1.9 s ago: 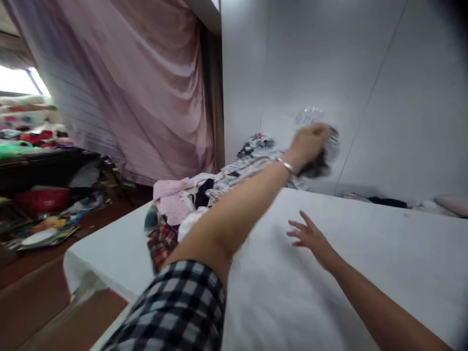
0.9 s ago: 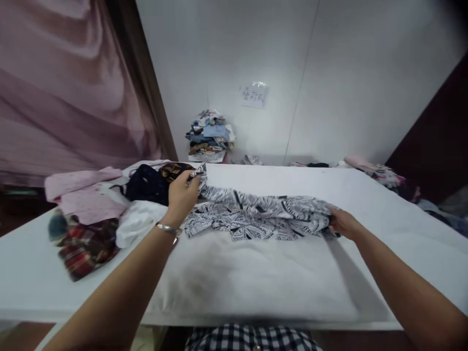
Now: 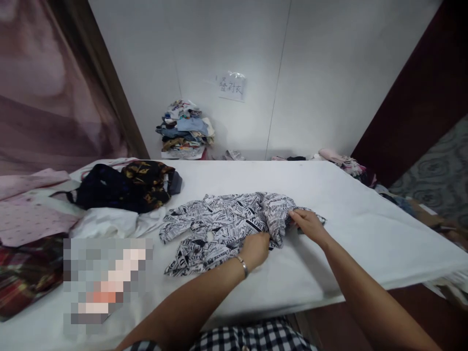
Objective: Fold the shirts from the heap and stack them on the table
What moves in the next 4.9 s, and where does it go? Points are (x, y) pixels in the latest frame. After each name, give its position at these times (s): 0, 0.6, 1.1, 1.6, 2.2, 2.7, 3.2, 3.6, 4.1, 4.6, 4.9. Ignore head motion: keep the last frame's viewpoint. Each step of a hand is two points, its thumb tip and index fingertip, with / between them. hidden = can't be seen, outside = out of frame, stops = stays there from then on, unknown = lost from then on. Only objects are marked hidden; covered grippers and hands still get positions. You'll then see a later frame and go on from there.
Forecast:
black-and-white newspaper-print shirt: (230, 226) (241, 207) (216, 201) (220, 213) (224, 224) (223, 226) (224, 224) (224, 230) stops
left hand: (273, 247)/(273, 247) (221, 154)/(220, 158) (194, 101)/(188, 108) (178, 145)/(174, 152) (246, 227)/(248, 220) (243, 220)/(241, 219) (225, 226)/(225, 216) (227, 225)/(233, 229) (224, 226)/(221, 234) (223, 226)/(225, 223) (224, 224)/(227, 221)
right hand: (290, 212)/(289, 220) (303, 211)/(298, 204) (265, 228)/(265, 207) (279, 195)/(275, 198) (276, 212)/(280, 213) (258, 230)/(257, 225) (274, 222)/(271, 223) (268, 224)/(259, 229) (270, 225)/(267, 227) (273, 222)/(266, 219) (258, 238)/(257, 226)

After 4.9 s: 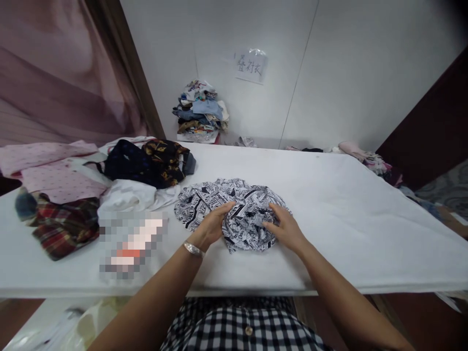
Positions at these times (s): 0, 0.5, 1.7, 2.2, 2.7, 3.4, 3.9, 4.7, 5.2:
black-and-white newspaper-print shirt: (234, 210) (232, 208) (255, 143) (284, 154) (286, 197) (284, 189) (296, 194) (279, 202) (274, 198)
left hand: (234, 205)/(236, 203) (246, 219)/(237, 228) (234, 195)/(229, 188) unknown
right hand: (266, 222)/(266, 211) (278, 217)/(274, 204) (294, 29)/(267, 47) (412, 92)/(417, 79) (349, 199)/(349, 196) (269, 230)/(263, 227) (348, 238)/(329, 224) (338, 214)/(331, 210) (322, 185)/(330, 183)

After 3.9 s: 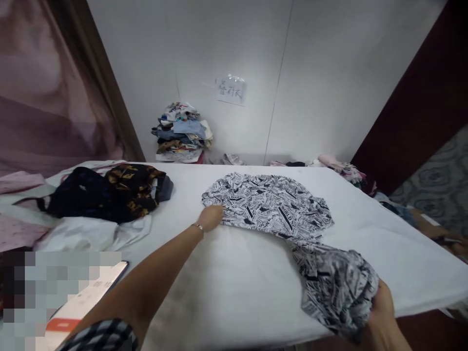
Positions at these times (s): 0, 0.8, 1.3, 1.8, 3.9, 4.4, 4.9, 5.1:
black-and-white newspaper-print shirt: (282, 216) (265, 227) (261, 220) (241, 215) (223, 218) (221, 220) (228, 226) (232, 235)
left hand: (220, 214)/(221, 218) (217, 212)/(211, 206) (223, 192)/(212, 190) (192, 188)/(183, 184) (150, 246)/(158, 239) unknown
right hand: (339, 267)/(318, 250) (325, 236)/(318, 231) (307, 202)/(315, 198) (276, 184)/(279, 178) unknown

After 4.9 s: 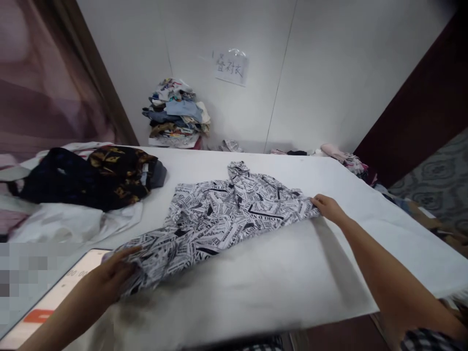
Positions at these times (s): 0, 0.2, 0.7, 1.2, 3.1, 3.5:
black-and-white newspaper-print shirt: (223, 216) (228, 225) (236, 223) (245, 222) (227, 216) (227, 217)
left hand: (133, 261)/(140, 249) (136, 280)/(142, 265) (218, 221)/(220, 211) (214, 203)/(214, 202) (141, 229)/(141, 232) (161, 220)/(156, 220)
right hand: (309, 201)/(313, 207) (319, 217)/(320, 222) (253, 228)/(247, 220) (245, 237)/(244, 217) (279, 155)/(279, 159) (281, 165)/(283, 168)

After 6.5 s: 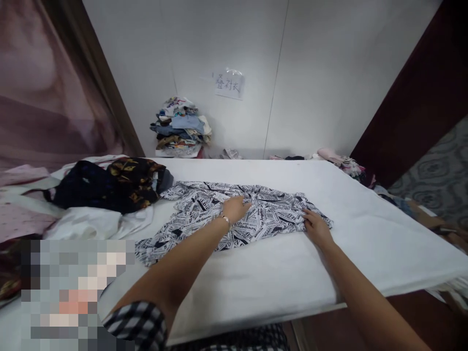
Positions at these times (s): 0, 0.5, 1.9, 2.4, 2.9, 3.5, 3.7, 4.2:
black-and-white newspaper-print shirt: (238, 216) (238, 217) (238, 222) (241, 228) (241, 235) (237, 225) stops
left hand: (251, 204)/(245, 203) (236, 198)/(234, 202) (166, 254)/(179, 250) (165, 272)/(180, 270) (190, 244)/(191, 241) (191, 224)/(190, 230) (188, 228)/(190, 222) (191, 229)/(195, 221)
right hand: (306, 221)/(300, 218) (311, 223)/(304, 219) (317, 239)/(306, 228) (330, 239)/(318, 236) (273, 225)/(274, 225) (265, 209)/(268, 213) (272, 211)/(270, 207) (280, 219)/(275, 212)

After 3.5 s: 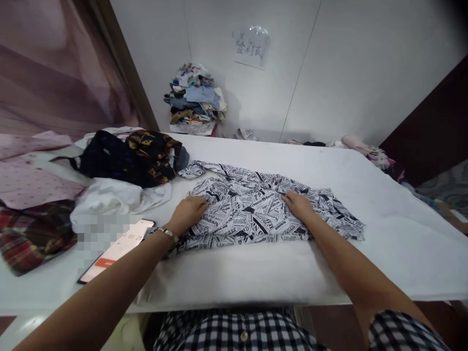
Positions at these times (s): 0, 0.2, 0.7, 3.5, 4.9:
left hand: (207, 204)/(206, 209) (205, 208)/(206, 202) (208, 210)/(211, 201) (196, 220)/(202, 224) unknown
right hand: (282, 196)/(284, 200) (290, 199)/(288, 195) (299, 209)/(294, 201) (368, 208)/(375, 201) unknown

